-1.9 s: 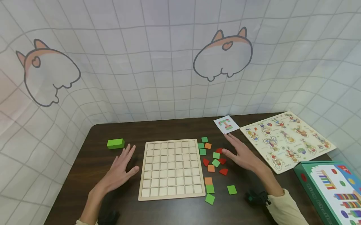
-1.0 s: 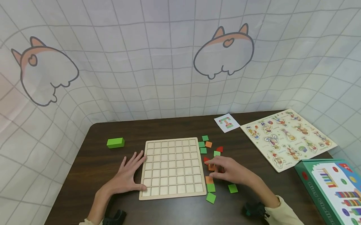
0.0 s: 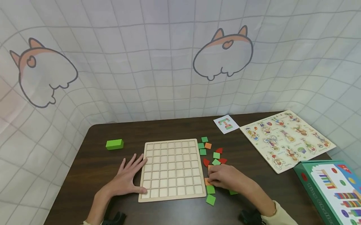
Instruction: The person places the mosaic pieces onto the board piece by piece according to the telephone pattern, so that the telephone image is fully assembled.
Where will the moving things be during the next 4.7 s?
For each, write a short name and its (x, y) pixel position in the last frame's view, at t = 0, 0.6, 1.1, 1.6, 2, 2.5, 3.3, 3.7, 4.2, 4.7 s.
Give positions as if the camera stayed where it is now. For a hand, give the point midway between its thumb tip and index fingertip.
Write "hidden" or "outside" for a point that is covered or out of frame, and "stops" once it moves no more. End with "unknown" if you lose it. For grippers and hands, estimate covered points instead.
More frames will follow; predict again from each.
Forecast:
orange square tile: (207, 181) (207, 179) (190, 174) (171, 175) stops
orange square tile: (210, 167) (210, 167) (210, 167) (210, 167) (210, 167) (210, 167) (210, 167) (210, 170) (209, 171) (183, 167)
right hand: (209, 181) (209, 181) (188, 173) (170, 173) (171, 175) (204, 162) (210, 169) (209, 174) (209, 173) (182, 166)

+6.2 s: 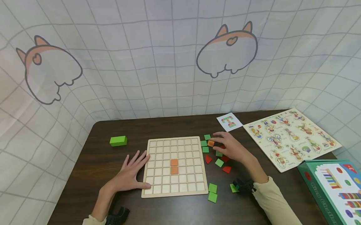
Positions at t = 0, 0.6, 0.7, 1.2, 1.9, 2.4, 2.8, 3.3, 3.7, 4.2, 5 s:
orange square tile: (211, 143) (210, 144) (210, 144) (212, 145) (179, 150) (173, 156) stops
right hand: (210, 144) (210, 145) (210, 146) (211, 148) (178, 150) (172, 156) (172, 156) (172, 156) (189, 145) (204, 142) (207, 147)

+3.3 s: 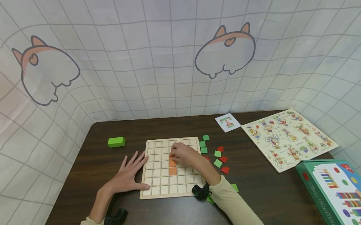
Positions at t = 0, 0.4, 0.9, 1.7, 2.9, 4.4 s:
green square tile: (202, 144) (202, 144) (202, 144) (204, 144) (171, 151) (172, 150)
right hand: (171, 157) (188, 145) (202, 143) (206, 147) (171, 151) (203, 136)

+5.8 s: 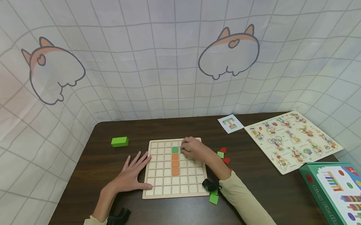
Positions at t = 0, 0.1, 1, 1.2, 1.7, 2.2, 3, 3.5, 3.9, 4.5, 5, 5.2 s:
green square tile: (207, 151) (207, 151) (207, 151) (207, 151) (206, 151) (205, 152) (178, 149) (167, 151) stops
right hand: (181, 149) (181, 149) (203, 149) (209, 151) (207, 155) (206, 152) (178, 150) (167, 150) (168, 151) (214, 155) (219, 149) (220, 150)

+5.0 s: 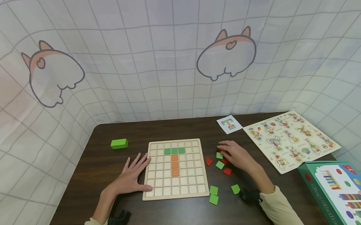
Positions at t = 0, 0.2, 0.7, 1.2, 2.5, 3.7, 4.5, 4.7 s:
red quarter-circle tile: (222, 151) (221, 151) (222, 146) (189, 148) stops
red quarter-circle tile: (225, 161) (225, 161) (225, 161) (225, 161) hidden (226, 160) (199, 148) (180, 148)
right hand: (218, 150) (219, 151) (217, 145) (188, 147) (209, 157) (223, 160) (195, 148) (177, 149)

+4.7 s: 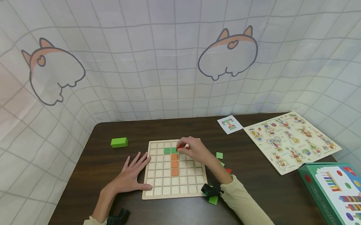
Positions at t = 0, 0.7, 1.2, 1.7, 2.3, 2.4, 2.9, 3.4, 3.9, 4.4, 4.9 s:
red quarter-circle tile: (180, 148) (160, 151) stops
light green square tile: (219, 155) (219, 155) (219, 155) (219, 155) (219, 155) (219, 155) (217, 155) (191, 157) stops
right hand: (177, 148) (159, 150) (161, 149) (197, 151) (219, 154) (218, 154) (216, 156) (190, 155) (188, 156) (203, 161) (217, 165)

